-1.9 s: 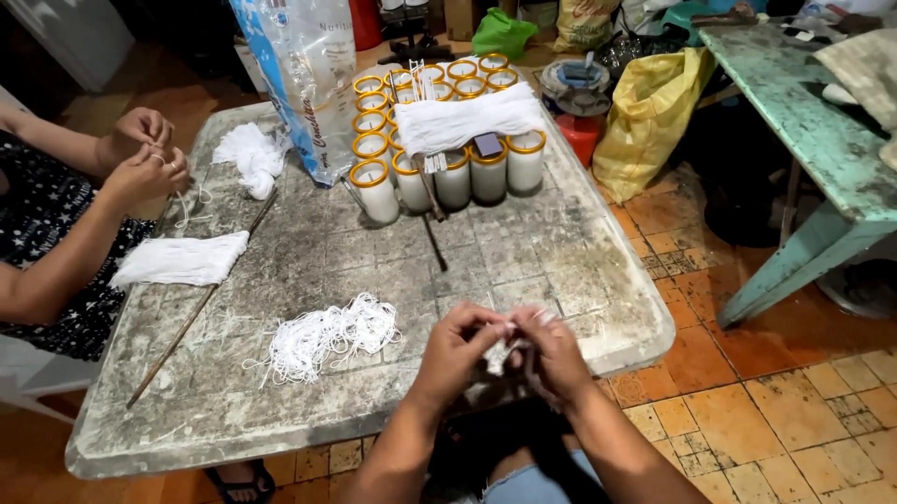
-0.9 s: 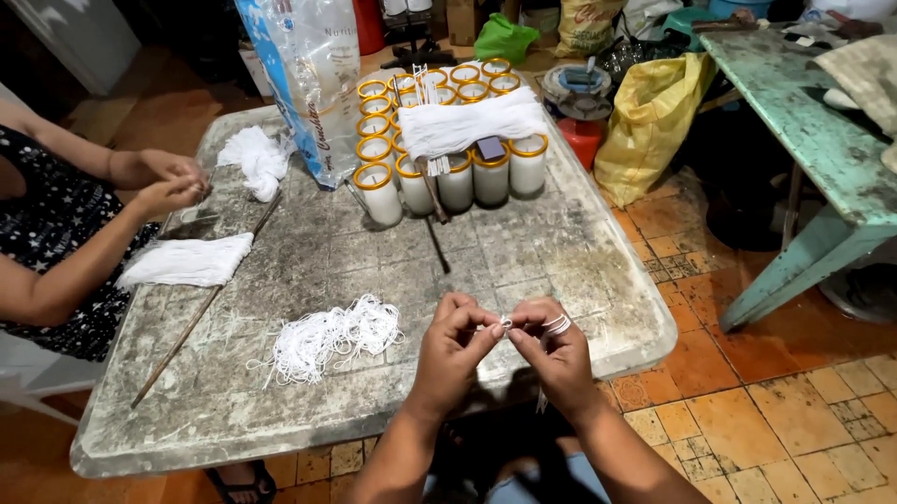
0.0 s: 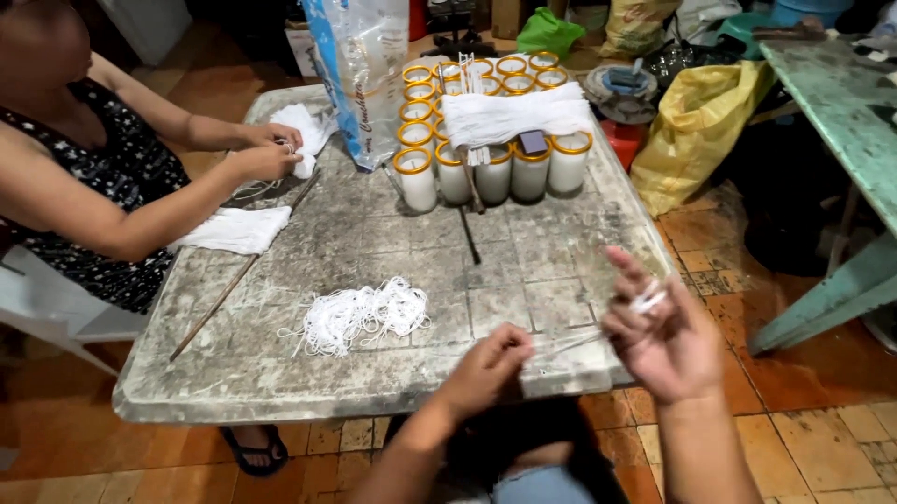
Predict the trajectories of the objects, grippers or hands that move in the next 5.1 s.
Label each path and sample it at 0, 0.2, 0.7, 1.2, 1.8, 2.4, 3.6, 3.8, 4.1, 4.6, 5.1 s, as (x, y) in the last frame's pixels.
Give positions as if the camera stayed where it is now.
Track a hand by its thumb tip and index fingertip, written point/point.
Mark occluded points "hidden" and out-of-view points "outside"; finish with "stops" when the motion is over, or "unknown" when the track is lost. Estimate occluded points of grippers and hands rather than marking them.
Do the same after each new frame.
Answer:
bundle of knotted white wick strings: (638, 308) (659, 323) (518, 315) (499, 347) (497, 339) (544, 316) (573, 294) (571, 295) (571, 294) (565, 297) (555, 306)
white wick string: hidden hidden hidden (460, 274) (443, 260) (492, 248) (536, 259) (535, 260) (536, 260) (513, 253) (527, 237)
left hand: (529, 349)/(529, 356) (447, 320)/(452, 323) (448, 318)/(439, 318) (460, 272)/(458, 274) (398, 225)/(399, 227) (447, 268)/(448, 270) (462, 296)/(455, 292) (471, 297)/(456, 291) (459, 271)/(451, 278) (437, 252)/(428, 252) (503, 255)/(509, 266)
right hand: (670, 271)/(616, 254) (718, 272)/(721, 238) (485, 333)/(479, 292) (461, 285)/(461, 267) (471, 277)/(465, 273) (535, 236)/(536, 234) (604, 213)/(599, 216) (603, 214)/(599, 217) (603, 214)/(599, 217) (578, 214)/(579, 215) (571, 212)/(564, 226)

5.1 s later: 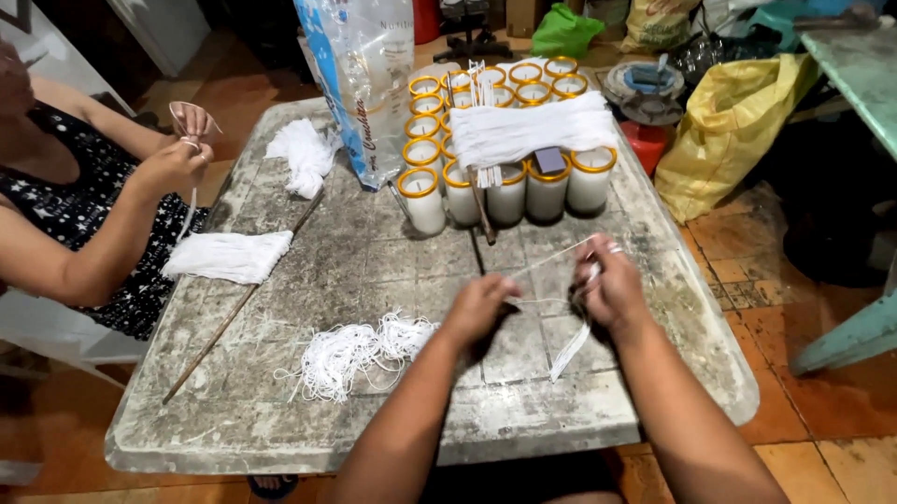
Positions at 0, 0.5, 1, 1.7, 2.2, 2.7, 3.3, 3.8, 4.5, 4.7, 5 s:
bundle of knotted white wick strings: (579, 336) (587, 316) (588, 314) (589, 315) (590, 315) (589, 315) (590, 315) (590, 315) (593, 313) (592, 317) (560, 309)
white wick string: (547, 262) (551, 273) (551, 280) (554, 288) (555, 287) (554, 284) (553, 285) (553, 287) (542, 259) (528, 255) (505, 276)
left hand: (521, 284)/(528, 293) (471, 284)/(472, 281) (499, 307)/(489, 309) (499, 318)/(490, 323) (500, 330)/(490, 326) (500, 323)/(492, 320) (503, 316)/(491, 323) (501, 317)/(488, 323) (462, 293)/(452, 291) (433, 280)/(426, 284) (488, 264)/(494, 265)
right hand: (596, 233)/(587, 249) (632, 238)/(629, 240) (630, 235)/(629, 237) (628, 235)/(628, 236) (632, 237)/(631, 236) (632, 237)/(631, 238) (631, 235)/(630, 237) (630, 235)/(629, 236) (640, 228)/(638, 231) (621, 233)/(624, 233) (521, 279)/(521, 271)

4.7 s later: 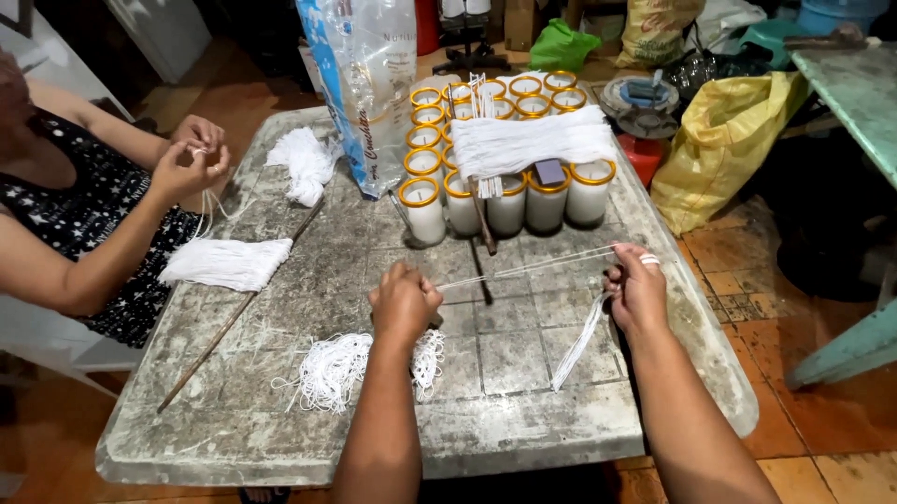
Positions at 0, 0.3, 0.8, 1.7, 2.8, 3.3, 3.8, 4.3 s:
bundle of knotted white wick strings: (589, 329) (557, 321) (539, 283) (518, 329) (524, 325) (523, 310) (521, 313) (511, 318)
white wick string: (526, 267) (502, 288) (497, 290) (495, 276) (500, 282) (510, 275) (511, 280) (493, 283)
left hand: (430, 291)/(423, 295) (486, 277)/(491, 276) (503, 298)/(501, 292) (494, 275)/(491, 271) (500, 285)/(497, 283) (499, 280)/(497, 274) (507, 284)/(508, 280) (490, 275)/(492, 278)
right hand: (618, 246)/(620, 246) (518, 291)/(519, 283) (504, 287)/(504, 282) (499, 283)/(500, 282) (504, 281)/(505, 283) (531, 260)/(522, 266) (530, 260)/(521, 273) (500, 295)/(500, 306)

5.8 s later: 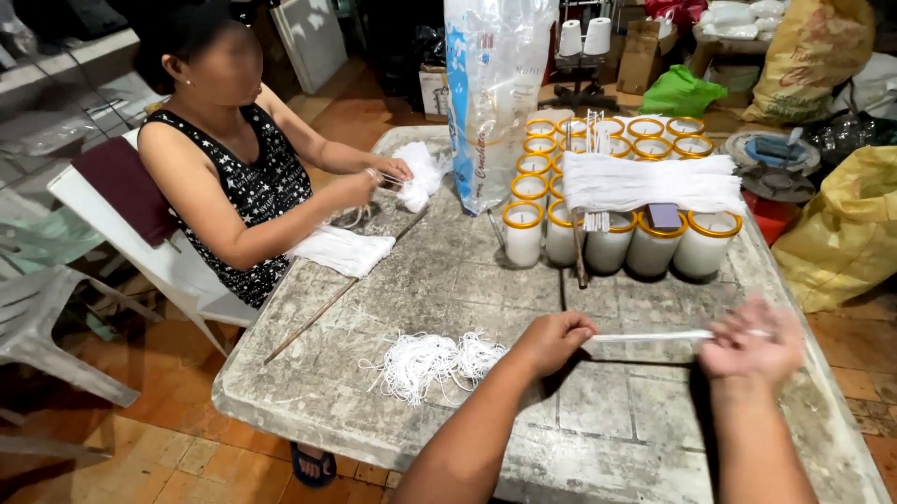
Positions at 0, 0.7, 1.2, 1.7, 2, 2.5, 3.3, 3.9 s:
bundle of knotted white wick strings: (673, 336) (647, 323) (645, 320) (619, 335) (619, 332) (631, 340) (632, 347) (640, 344)
white wick string: hidden hidden (485, 351) (567, 337) (574, 355) (574, 331) (603, 329) (574, 329)
left hand: (590, 332)/(594, 330) (480, 338)/(481, 337) (487, 354)/(489, 352) (559, 338)/(558, 329) (576, 350)/(575, 344) (542, 336)/(544, 333) (626, 346)/(621, 328) (498, 314)/(495, 304)
right hand: (785, 304)/(762, 307) (602, 329)/(602, 320) (608, 328)/(604, 316) (590, 333)/(579, 327) (587, 341)/(584, 341) (611, 317)/(610, 310) (615, 313)/(609, 316) (679, 299)/(672, 305)

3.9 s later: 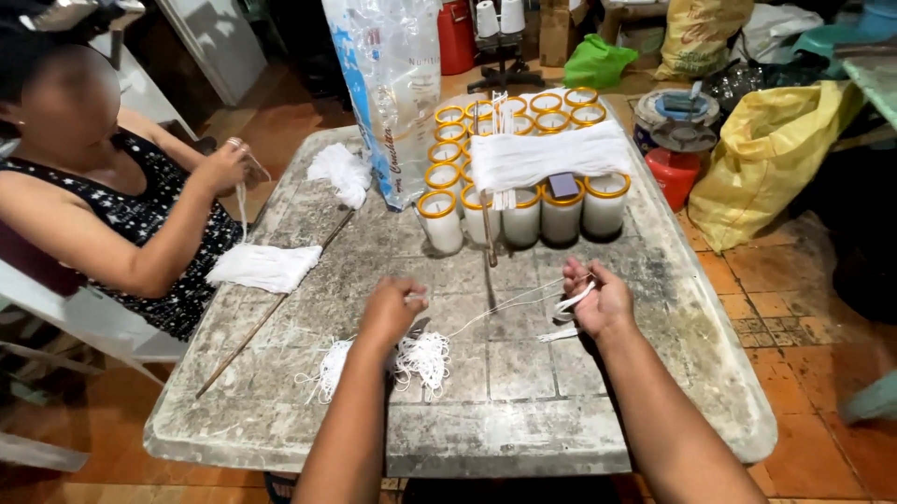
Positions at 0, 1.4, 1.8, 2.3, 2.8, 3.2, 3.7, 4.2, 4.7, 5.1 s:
bundle of knotted white wick strings: (565, 307) (554, 304) (554, 304) (553, 303) (557, 302) (568, 301) (573, 301) (567, 289) (553, 323) (579, 308)
white wick string: (505, 304) (510, 307) (515, 303) (519, 302) (525, 296) (510, 278) (513, 270) (515, 293) (538, 290) (531, 267)
left hand: (424, 303)/(422, 294) (480, 299)/(482, 300) (478, 295)/(478, 294) (501, 333)/(491, 335) (506, 338)/(499, 330) (441, 295)/(434, 293) (425, 292)/(421, 293) (495, 295)/(504, 299) (541, 284)/(548, 283) (453, 281)/(457, 280)
right hand: (592, 260)/(587, 266) (581, 261)/(579, 266) (583, 259)/(580, 264) (583, 260)/(582, 264) (596, 252)/(593, 257) (608, 247)/(605, 248) (601, 254)/(608, 254) (533, 289)/(538, 285) (546, 279)/(546, 278) (612, 252)/(617, 257)

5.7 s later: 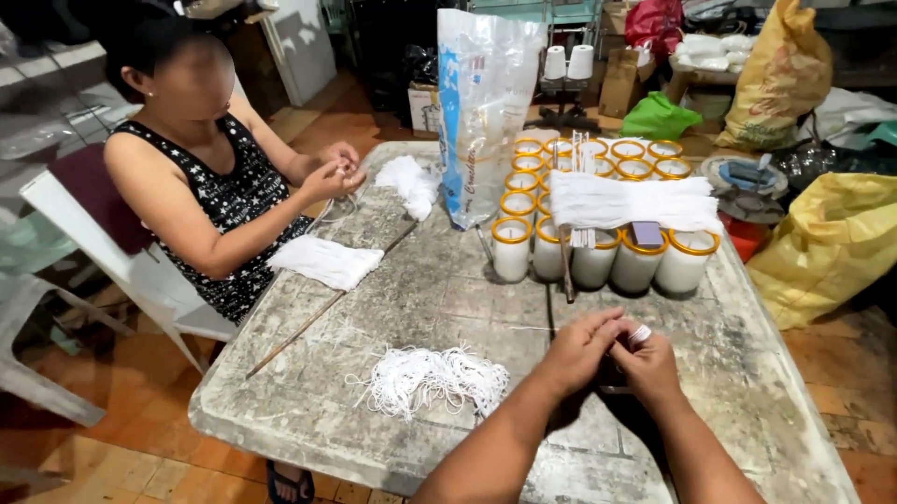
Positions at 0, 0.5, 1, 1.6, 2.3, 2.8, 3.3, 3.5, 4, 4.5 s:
bundle of knotted white wick strings: (634, 343) (644, 332) (643, 330) (615, 364) (620, 364) (619, 364) (618, 356) (614, 359) (626, 348) (661, 367)
white wick string: (589, 328) (606, 325) (606, 324) (600, 319) (601, 321) (602, 320) (615, 318) (606, 322) (635, 334) (612, 336)
left hand: (616, 321)/(623, 310) (603, 331)/(606, 324) (608, 322)/(603, 321) (598, 317)/(591, 315) (608, 322)/(605, 319) (597, 318)/(595, 314) (614, 326)/(612, 319) (607, 321)/(606, 314) (620, 347)/(618, 338) (553, 326)/(574, 323)
right hand: (599, 339)/(602, 338) (610, 326)/(612, 326) (615, 319)/(614, 311) (604, 320)/(603, 321) (604, 321)/(607, 314) (620, 310)/(614, 317) (636, 309)/(637, 316) (614, 327)/(614, 331) (656, 304)/(648, 293) (740, 308)/(758, 292)

